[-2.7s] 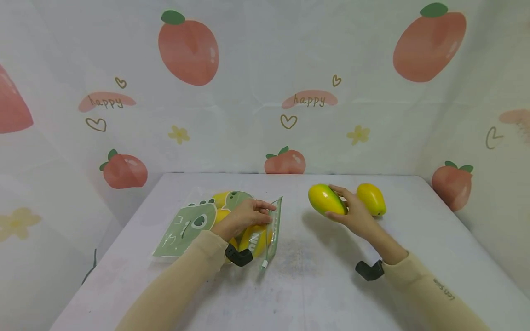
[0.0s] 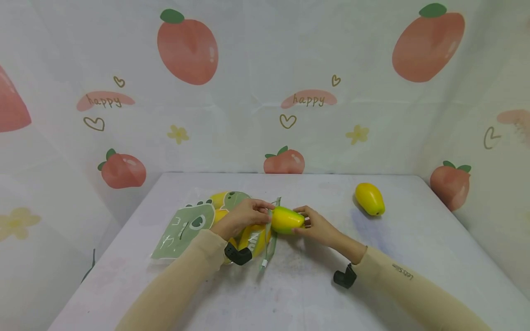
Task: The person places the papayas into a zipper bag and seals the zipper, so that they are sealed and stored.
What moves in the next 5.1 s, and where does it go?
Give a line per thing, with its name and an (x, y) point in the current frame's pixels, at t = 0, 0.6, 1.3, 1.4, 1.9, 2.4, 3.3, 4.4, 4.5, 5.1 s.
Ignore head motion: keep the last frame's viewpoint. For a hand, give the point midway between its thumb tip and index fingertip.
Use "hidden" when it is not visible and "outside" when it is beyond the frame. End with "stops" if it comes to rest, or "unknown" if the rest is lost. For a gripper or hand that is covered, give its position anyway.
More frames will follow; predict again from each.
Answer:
yellow-green papaya: (286, 221) (281, 221) (270, 223) stops
right hand: (291, 222) (289, 223) (277, 226) (275, 227) (274, 228) (272, 228) (274, 229) (310, 188) (317, 184) (355, 173)

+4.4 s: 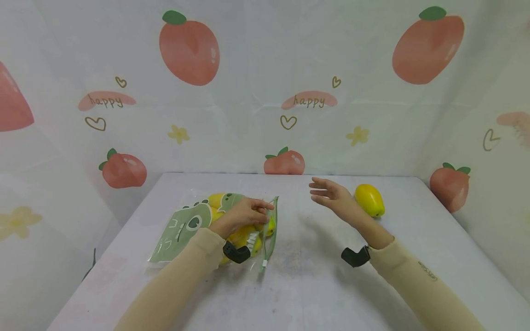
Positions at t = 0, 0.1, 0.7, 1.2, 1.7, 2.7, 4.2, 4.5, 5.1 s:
yellow papaya: (370, 200) (370, 200) (370, 200) (370, 200) (369, 200) (360, 191) (292, 222) (286, 233) (280, 236)
right hand: (310, 189) (317, 185) (355, 175) (373, 179) (371, 191) (362, 185) (290, 223) (282, 234) (278, 237)

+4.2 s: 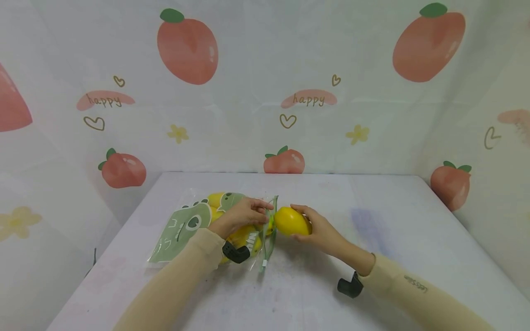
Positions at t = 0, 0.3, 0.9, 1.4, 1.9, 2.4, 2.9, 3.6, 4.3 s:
yellow papaya: (291, 222) (286, 233) (280, 236) (277, 234) (275, 233) (273, 233) (267, 236) (259, 240) (254, 240)
right hand: (289, 222) (282, 233) (278, 236) (279, 232) (279, 231) (277, 230) (275, 234) (271, 236) (270, 236)

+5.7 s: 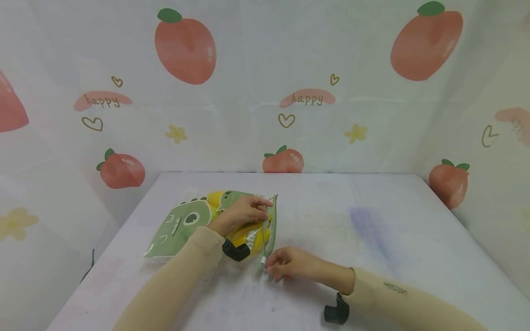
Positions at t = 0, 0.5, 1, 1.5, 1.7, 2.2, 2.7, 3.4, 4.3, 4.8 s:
clear zipper bag with green dinosaur print: (211, 227) (211, 227) (212, 227) (213, 227) (213, 228) (213, 228) (213, 227) (213, 227) (223, 233) (224, 234)
left hand: (268, 212) (268, 214) (261, 212) (252, 252) (249, 270) (253, 285) (256, 274) (258, 272) (264, 286) (268, 287)
right hand: (265, 273) (261, 272) (262, 273) (262, 274) (263, 274) (263, 274) (263, 274) (264, 255) (281, 201) (282, 201)

